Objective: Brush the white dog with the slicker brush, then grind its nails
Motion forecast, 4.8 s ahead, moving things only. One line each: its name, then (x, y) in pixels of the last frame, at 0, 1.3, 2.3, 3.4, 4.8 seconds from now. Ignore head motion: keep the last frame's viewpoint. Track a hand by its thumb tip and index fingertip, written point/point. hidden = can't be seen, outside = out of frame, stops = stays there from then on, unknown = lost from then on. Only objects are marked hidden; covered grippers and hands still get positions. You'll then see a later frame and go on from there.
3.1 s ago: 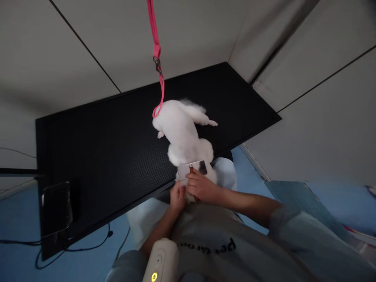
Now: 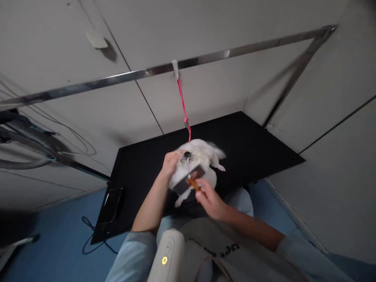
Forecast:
slicker brush with wooden handle: (190, 180) (195, 177) (210, 176) (197, 186) (198, 183)
small white dog: (195, 163) (193, 169) (195, 170) (191, 173) (189, 176)
left hand: (181, 153)/(186, 154) (178, 157)/(182, 160) (214, 155)/(213, 161) (201, 154)/(203, 158) (192, 164)/(192, 168)
right hand: (197, 192)/(193, 182) (192, 191)/(193, 192) (198, 192)/(198, 194) (192, 199)/(191, 197) (188, 203)/(190, 201)

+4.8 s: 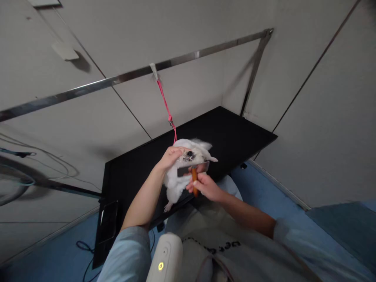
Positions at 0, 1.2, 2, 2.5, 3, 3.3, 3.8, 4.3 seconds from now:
slicker brush with wooden handle: (194, 172) (181, 181) (173, 187) (176, 184) (170, 188) (176, 187) (173, 196) (166, 173)
small white dog: (185, 164) (182, 163) (174, 163) (175, 162) stops
left hand: (185, 153)/(187, 158) (160, 162)/(165, 162) (134, 162)/(137, 168) (135, 162)/(136, 170) (136, 158)/(139, 168) (134, 159)/(137, 170) (135, 159)/(140, 168) (138, 166)/(138, 174)
right hand: (189, 191)/(190, 190) (181, 192)/(185, 192) (177, 193)/(180, 194) (180, 189)/(183, 192) (177, 190)/(181, 194) (178, 190)/(182, 195) (177, 194)/(181, 199) (173, 185)/(175, 191)

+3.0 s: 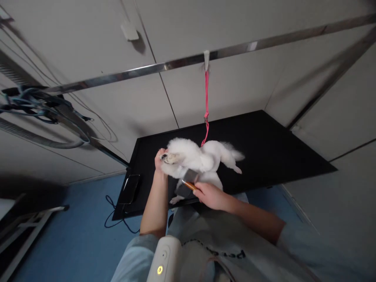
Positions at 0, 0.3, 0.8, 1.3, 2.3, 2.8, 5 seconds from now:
slicker brush with wooden handle: (188, 185) (193, 186) (189, 194) (187, 168) (191, 184) (201, 186) (184, 182)
left hand: (164, 145)/(165, 156) (163, 146)/(163, 157) (163, 146)/(165, 155) (164, 154)/(162, 160) (183, 173)/(182, 169) (187, 187)/(189, 182) (177, 175)/(181, 174)
right hand: (193, 190)/(196, 195) (194, 189)/(197, 196) (192, 193)/(195, 200) (191, 183)/(191, 189) (195, 189)/(196, 194) (209, 193)/(209, 194) (198, 188)/(197, 188)

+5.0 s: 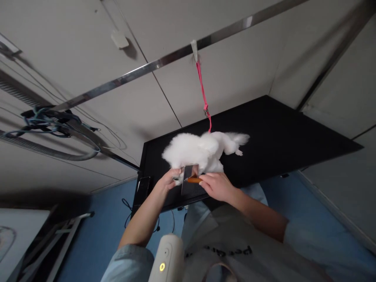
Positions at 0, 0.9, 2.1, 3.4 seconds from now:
slicker brush with wooden handle: (192, 179) (211, 157) (191, 179) (236, 195)
small white dog: (203, 152) (202, 151) (200, 150) (213, 151)
left hand: (183, 173)/(187, 172) (183, 173)/(185, 168) (181, 170)/(186, 168) (215, 176)/(213, 170)
right hand: (206, 184)/(205, 184) (218, 159)/(220, 161) (193, 192)/(197, 193) (237, 205)/(239, 210)

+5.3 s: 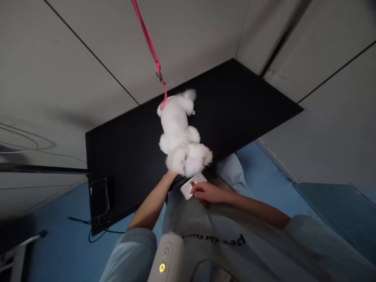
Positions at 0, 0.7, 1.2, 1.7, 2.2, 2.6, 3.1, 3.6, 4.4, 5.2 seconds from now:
slicker brush with wooden handle: (193, 186) (190, 187) (210, 173) (207, 151) (190, 147) (195, 160) (201, 161) (204, 159) (201, 158) (201, 170)
small white dog: hidden hidden (178, 130) (178, 139) (176, 150) (176, 148) (176, 149) (175, 147) stops
right hand: (193, 187)/(188, 188) (191, 188)/(187, 188) (212, 201)/(207, 183) (211, 145)/(210, 146) (187, 149)/(189, 148) (194, 153)/(195, 151) (199, 159)/(199, 157) (201, 154)/(202, 153) (200, 149)/(201, 149) (204, 156)/(206, 155)

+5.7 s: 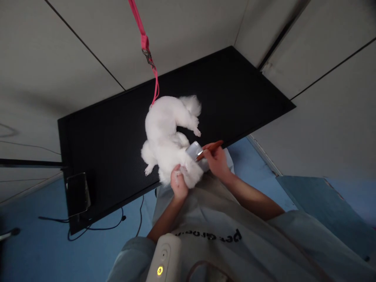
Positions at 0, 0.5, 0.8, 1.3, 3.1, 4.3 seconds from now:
slicker brush with wooden handle: (199, 155) (199, 155) (202, 152) (224, 146) (210, 135) (202, 157)
left hand: (178, 174)/(180, 168) (188, 177)/(191, 183) (190, 179)/(196, 180) (199, 151)/(195, 156) (179, 136)/(193, 142) (194, 144)/(193, 148)
right hand: (202, 150)/(204, 150) (198, 150)/(198, 150) (203, 146)/(204, 147) (222, 148)/(222, 147) (213, 138)/(214, 136) (212, 143)/(212, 141)

